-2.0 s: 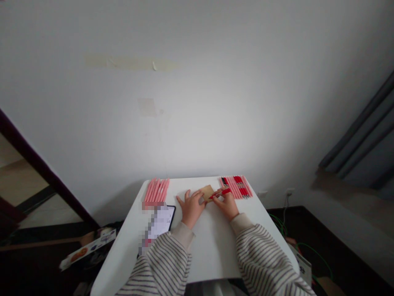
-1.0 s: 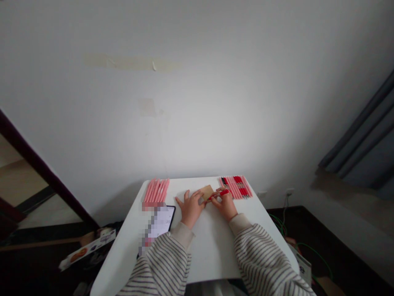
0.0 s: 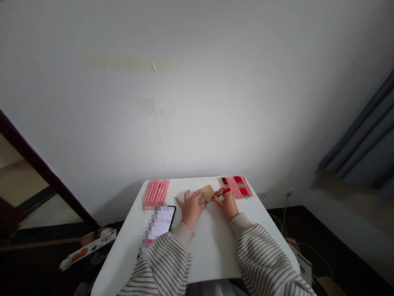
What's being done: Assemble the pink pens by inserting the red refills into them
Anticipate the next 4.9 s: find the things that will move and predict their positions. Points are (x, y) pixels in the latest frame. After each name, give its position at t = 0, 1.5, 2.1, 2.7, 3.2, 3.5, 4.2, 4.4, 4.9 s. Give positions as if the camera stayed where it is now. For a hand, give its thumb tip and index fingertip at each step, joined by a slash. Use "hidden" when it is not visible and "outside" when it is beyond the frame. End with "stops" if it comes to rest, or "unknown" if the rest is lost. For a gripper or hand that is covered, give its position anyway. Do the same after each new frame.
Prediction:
small brown paper square: (207, 193) (207, 195) (207, 195) (207, 194) (206, 194) (201, 189) (198, 185) stops
red pen: (220, 192) (230, 191) (229, 193) (228, 190) (225, 188) (224, 188) (218, 185) (221, 185) (235, 186)
left hand: (205, 202)/(204, 193) (204, 202)/(203, 194) (204, 202)/(203, 194) (204, 202)/(203, 194) (204, 201)/(202, 194) (197, 195)/(197, 189) (206, 188)/(206, 188) (216, 185)/(216, 187) (231, 182)/(231, 184)
right hand: (215, 195)/(214, 195) (228, 186)/(223, 185) (241, 184)/(234, 196) (236, 183)/(227, 188) (226, 188)/(225, 181) (224, 188)/(223, 181) (218, 191)/(218, 185) (222, 190)/(221, 185) (235, 190)/(235, 186)

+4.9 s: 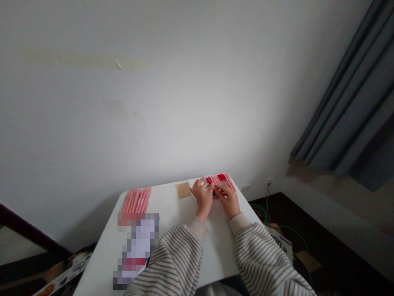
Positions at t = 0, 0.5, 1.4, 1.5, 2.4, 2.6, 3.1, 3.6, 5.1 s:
red pen: (215, 187) (228, 188) (234, 187) (234, 187) (234, 186) hidden hidden hidden hidden
left hand: (212, 184)/(212, 186) (221, 180)/(219, 181) (226, 188)/(226, 182) (225, 187)/(226, 182) (223, 187)/(223, 183) (220, 187)/(220, 184) (203, 191)/(203, 186) (189, 200)/(188, 194) (147, 207)/(147, 205)
right hand: (215, 192)/(215, 187) (228, 192)/(228, 188) (235, 185)/(234, 185) (235, 185)/(234, 185) (234, 185)/(234, 184) (233, 185)/(232, 183) (216, 188)/(214, 185) (197, 197)/(193, 195) (167, 204)/(163, 203)

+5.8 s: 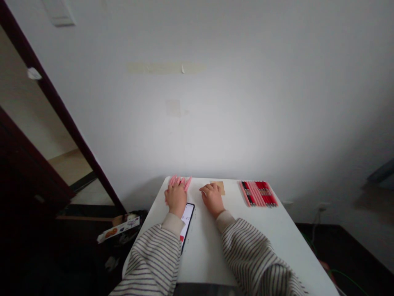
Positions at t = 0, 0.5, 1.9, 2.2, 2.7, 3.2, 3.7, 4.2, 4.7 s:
bunch of pink pens: (178, 185) (177, 185) (178, 185) (179, 184) (187, 186) (194, 187) stops
pink pen barrel: (188, 185) (190, 185) (200, 190) (201, 189) (200, 190) (204, 189) (205, 189) (206, 189) (209, 188)
left hand: (184, 190)/(184, 184) (187, 189)/(186, 188) (184, 185)/(181, 178) (184, 188)/(179, 180) (189, 186)/(186, 178) (195, 186)/(192, 178) (197, 189)/(193, 181) (192, 186)/(190, 180) (198, 184)/(197, 180)
right hand: (203, 192)/(199, 191) (203, 192)/(200, 191) (202, 187)/(200, 185) (202, 188)/(200, 186) (201, 191)/(199, 187) (203, 190)/(201, 186) (206, 190)/(203, 186) (206, 190)/(204, 186) (211, 187)/(207, 184)

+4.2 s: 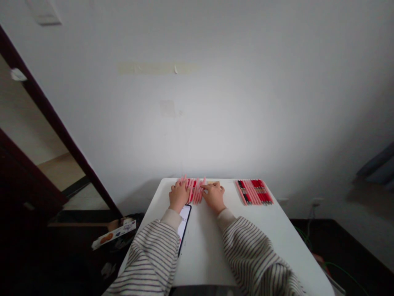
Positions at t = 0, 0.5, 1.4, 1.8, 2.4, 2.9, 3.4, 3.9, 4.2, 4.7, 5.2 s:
pink pen barrel: (203, 189) (206, 188) (218, 190) (218, 190) (216, 191) (215, 194) stops
left hand: (189, 186)/(187, 181) (195, 185)/(194, 181) (213, 198)/(211, 196) (212, 200)/(212, 198) (208, 195)/(209, 195) (207, 195)/(207, 194) (205, 195)/(208, 196) (205, 194)/(207, 195) (208, 197)/(209, 195) stops
right hand: (203, 190)/(200, 187) (208, 187)/(203, 184) (221, 192)/(219, 186) (220, 192)/(219, 186) (222, 192)/(221, 186) (221, 194)/(219, 192) (220, 194)/(218, 194) (221, 194)/(219, 193) (223, 193)/(220, 192) stops

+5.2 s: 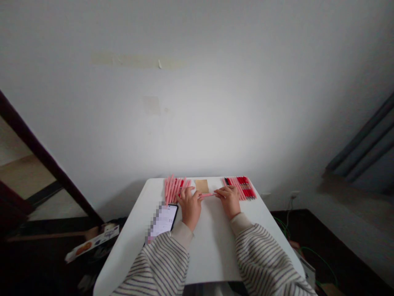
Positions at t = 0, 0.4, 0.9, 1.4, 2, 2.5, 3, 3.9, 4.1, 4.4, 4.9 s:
pink pen barrel: (210, 195) (210, 195) (210, 195) (210, 195) (210, 195) (210, 195) (210, 195) (217, 193) (219, 191) (223, 191) (225, 189)
left hand: (202, 197)/(201, 195) (201, 196)/(201, 195) (201, 196)/(201, 196) (202, 197)/(202, 194) (203, 197)/(200, 193) (202, 195)/(201, 196) (204, 197)/(202, 192) (200, 195)/(200, 196) (198, 195)/(199, 196) (196, 195)/(197, 195) (195, 193)/(195, 195)

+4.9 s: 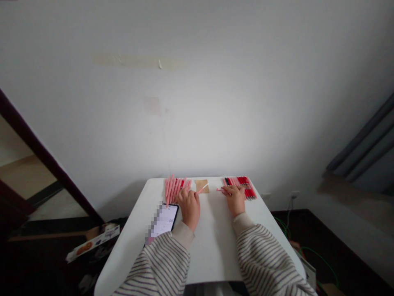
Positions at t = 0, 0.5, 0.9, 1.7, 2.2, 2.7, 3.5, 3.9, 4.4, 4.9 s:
pink pen barrel: (225, 189) (225, 190) (224, 190) (224, 190) (213, 194) stops
white refill with pink tip: (201, 190) (194, 190) (195, 190) (194, 189) (194, 184) stops
left hand: (196, 193)/(195, 195) (193, 194)/(190, 194) (194, 198)/(190, 196) (195, 197)/(192, 194) (205, 199)/(205, 197) (206, 200)/(205, 198) (206, 200)/(206, 198) (206, 200)/(206, 198) (203, 198)/(202, 197) (202, 198)/(202, 198)
right hand: (224, 188)/(222, 188) (223, 189)/(221, 188) (222, 189)/(221, 189) (222, 189)/(220, 189) (215, 195)/(213, 192) (213, 198)/(210, 195) (212, 197)/(209, 194) (212, 198)/(209, 195) (216, 193)/(214, 192) (217, 194)/(215, 192)

